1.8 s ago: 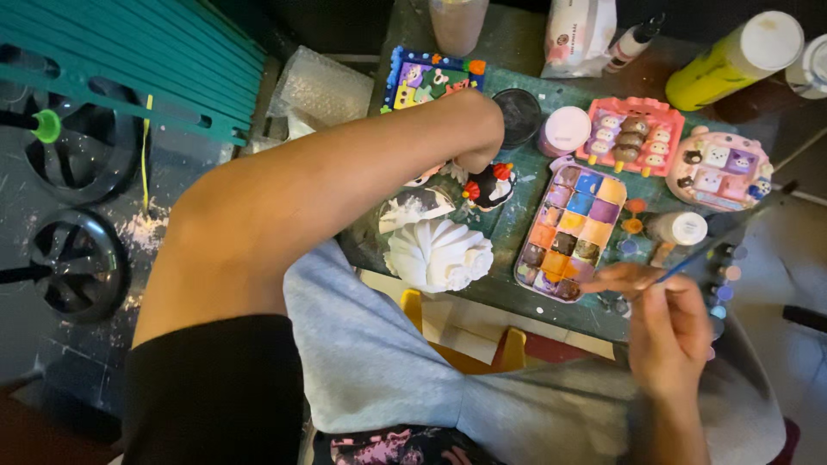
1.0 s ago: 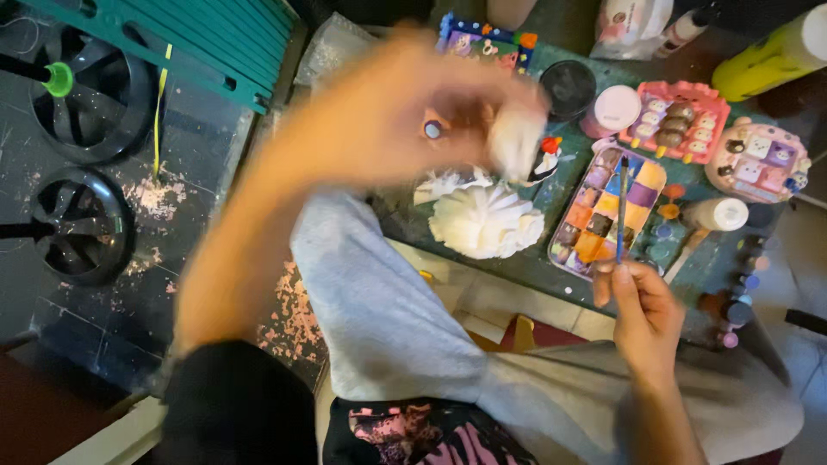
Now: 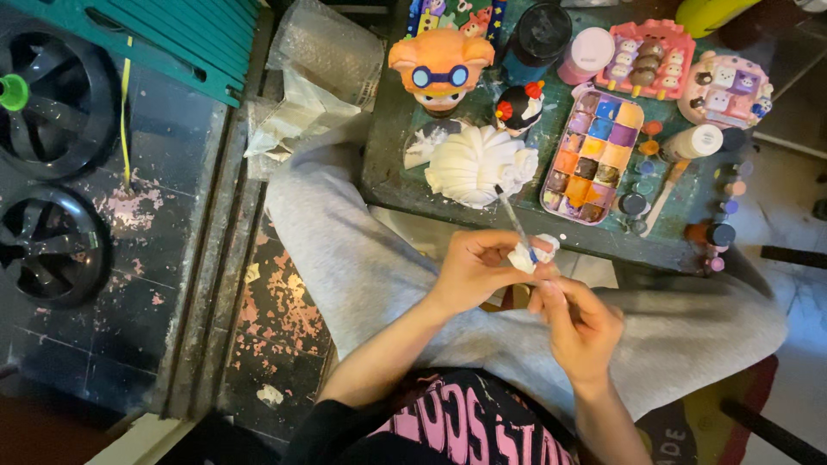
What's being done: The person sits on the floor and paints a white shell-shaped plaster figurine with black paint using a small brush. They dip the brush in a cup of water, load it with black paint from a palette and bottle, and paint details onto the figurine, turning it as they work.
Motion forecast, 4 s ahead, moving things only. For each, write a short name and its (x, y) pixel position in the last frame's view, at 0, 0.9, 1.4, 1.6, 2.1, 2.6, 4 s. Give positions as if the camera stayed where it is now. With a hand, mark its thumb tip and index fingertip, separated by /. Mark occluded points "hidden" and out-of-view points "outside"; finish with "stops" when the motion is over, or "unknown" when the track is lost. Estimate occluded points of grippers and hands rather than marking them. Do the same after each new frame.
thin blue-handled paintbrush: (529, 248) (564, 299) (587, 318) (629, 318) (605, 316) (607, 324) (646, 332)
crumpled white tissue: (531, 253) (519, 242) (511, 268) (474, 243) (521, 263) (533, 270) (544, 271)
left hand: (536, 273)/(545, 244) (529, 260)/(533, 241) (520, 287)/(520, 270) (495, 258)/(496, 241) (515, 290)/(530, 249) (514, 319)/(541, 256) (538, 273)/(542, 264)
right hand: (549, 288)/(541, 281) (580, 323)/(585, 313) (618, 340)/(628, 330) (658, 340)/(665, 334) (643, 337)/(649, 334) (648, 339)/(645, 340) (709, 380)/(694, 367)

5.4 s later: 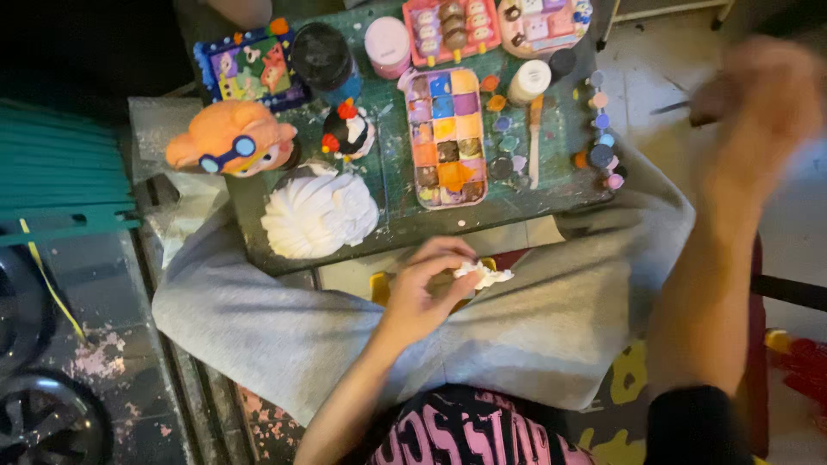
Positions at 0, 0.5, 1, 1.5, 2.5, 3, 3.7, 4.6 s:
thin blue-handled paintbrush: (691, 103) (601, 165) (532, 212) (542, 205) (565, 192) (573, 224) hidden (617, 181)
crumpled white tissue: (481, 273) (469, 236) hidden hidden hidden hidden hidden hidden
small black paint bottle: (561, 63) (594, 68) (481, 245) (472, 254) (467, 279) (465, 256) (462, 256) (455, 247)
black paint bottle cap: (563, 61) (602, 63) (486, 237) (473, 241) (478, 251) (504, 199) (538, 132) (545, 144)
left hand: (471, 278)/(468, 271) (470, 245)/(466, 209) (484, 254)/(473, 225) (469, 272)/(463, 247) (460, 285)/(470, 292) (455, 270)/(470, 263) (461, 272)/(465, 234) (452, 248)/(453, 214)
right hand: (744, 62)/(712, 63) (584, 85)/(607, 42) (493, 252)/(486, 215) (490, 262)/(455, 218) (510, 265)/(473, 239) (521, 255)/(498, 232) (541, 147)/(537, 116) (673, 161)/(639, 155)

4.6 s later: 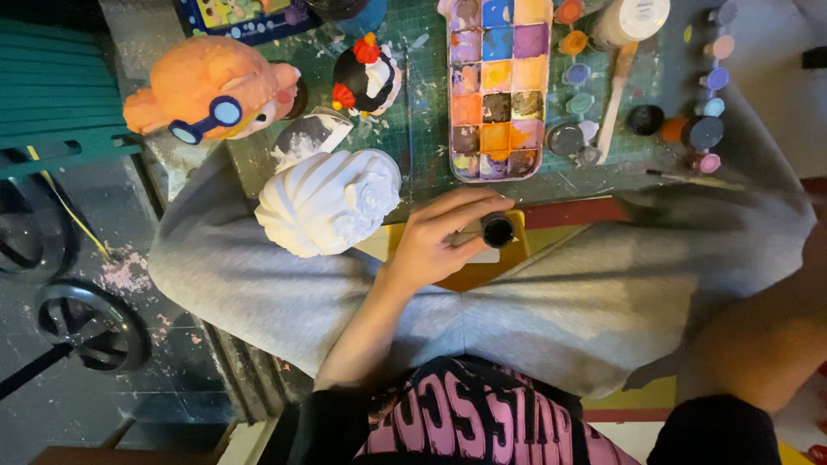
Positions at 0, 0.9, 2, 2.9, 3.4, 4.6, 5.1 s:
thin blue-handled paintbrush: (737, 187) (592, 285) (657, 213) (600, 79) (610, 59) (587, 56) (581, 59)
small black paint bottle: (496, 230) (505, 233) (494, 229) (503, 212) (502, 198) (501, 184) (502, 180)
left hand: (495, 238)/(502, 202) (493, 240)/(503, 203) (489, 238)/(491, 199) (497, 229)/(498, 187) (497, 211)/(495, 169) (499, 196)/(495, 154) (499, 190)/(494, 154)
right hand: outside/(781, 154) (585, 329)/(593, 288) (743, 177)/(682, 216) (634, 55)/(615, 81) (658, 44)/(635, 61) (623, 41)/(605, 55) (609, 48)/(594, 53)

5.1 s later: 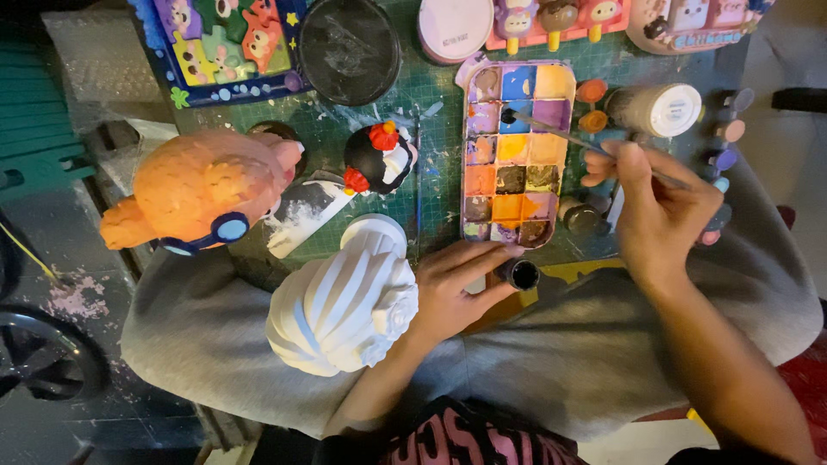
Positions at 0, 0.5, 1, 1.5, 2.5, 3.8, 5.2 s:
thin blue-handled paintbrush: (601, 151) (592, 150) (592, 152) (578, 171) (557, 181) (604, 149) (542, 186)
right hand: (632, 148)/(613, 144) (614, 149)/(602, 147) (620, 159)/(611, 167) (581, 185)/(594, 174) (563, 212)/(569, 192) (616, 151)/(611, 140) (544, 229)/(544, 208)

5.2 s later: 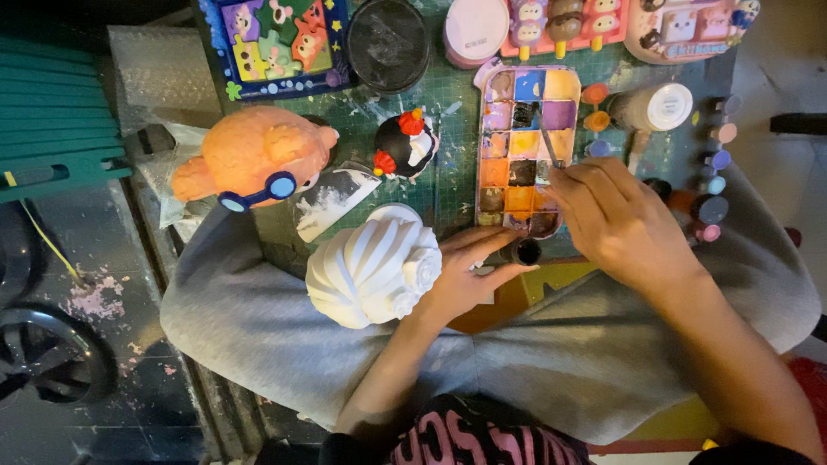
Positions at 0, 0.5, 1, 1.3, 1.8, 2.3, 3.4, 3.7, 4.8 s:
thin blue-handled paintbrush: (556, 160) (572, 169) (762, 163) (704, 159) (645, 279) (608, 277) (599, 275) (588, 284) (595, 305)
crumpled white tissue: (479, 267) (473, 268) (485, 285) hidden hidden hidden hidden hidden hidden
small black paint bottle: (525, 251) (523, 252) (528, 271) (542, 284) (557, 298) (548, 308) (546, 315) (541, 312) (532, 334)
black paint bottle cap: (656, 190) (656, 190) (656, 190) (652, 201) (602, 313) (584, 325) (559, 323) (552, 319) (543, 338)
left hand: (526, 267)/(516, 232) (524, 270)/(516, 234) (533, 288)/(526, 252) (544, 304)/(541, 264) (548, 315)/(549, 281) (538, 322)/(542, 289) (532, 324)/(532, 290) (525, 322)/(531, 290) (517, 356)/(526, 314)
right hand: (558, 200)/(558, 178) (583, 206)/(581, 193) (663, 239)/(720, 199) (640, 223)/(678, 172) (600, 330)/(620, 297) (585, 339)/(587, 296) (564, 341)/(587, 287) (557, 340)/(571, 297) (542, 361)/(561, 331)

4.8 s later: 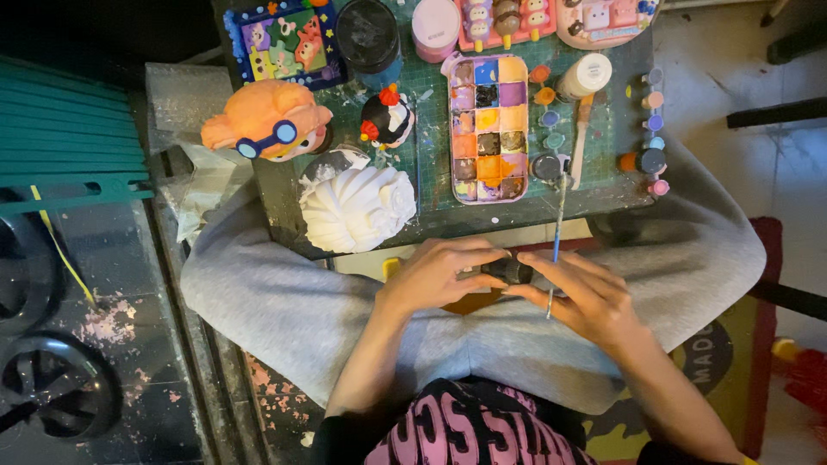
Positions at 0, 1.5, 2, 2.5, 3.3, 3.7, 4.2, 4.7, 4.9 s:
thin blue-handled paintbrush: (558, 232) (567, 231) (583, 227) (572, 223) (582, 227) (630, 156) (683, 77) (684, 93) hidden
small black paint bottle: (509, 269) (515, 273) (514, 272) (516, 267) (524, 262) (611, 165) (605, 139) (595, 146) (595, 146)
black paint bottle cap: (518, 270) (523, 275) (522, 273) (524, 269) (531, 264) (623, 165) (614, 138) (601, 144) (601, 144)
left hand: (498, 291)/(504, 256) (504, 293)/(509, 259) (505, 291)/(509, 256) (507, 283)/(512, 253) (514, 274)/(516, 245) (505, 281)/(499, 263) (501, 298)/(493, 291) (492, 280)/(489, 273) (489, 273)/(486, 269)
right hand: (521, 293)/(531, 256) (519, 294)/(538, 246) (519, 300)/(555, 234) (522, 288)/(544, 231) (530, 281)/(556, 230) (611, 188)/(685, 126) (598, 147)/(652, 80) (584, 159)/(651, 98) (542, 204)/(569, 145)

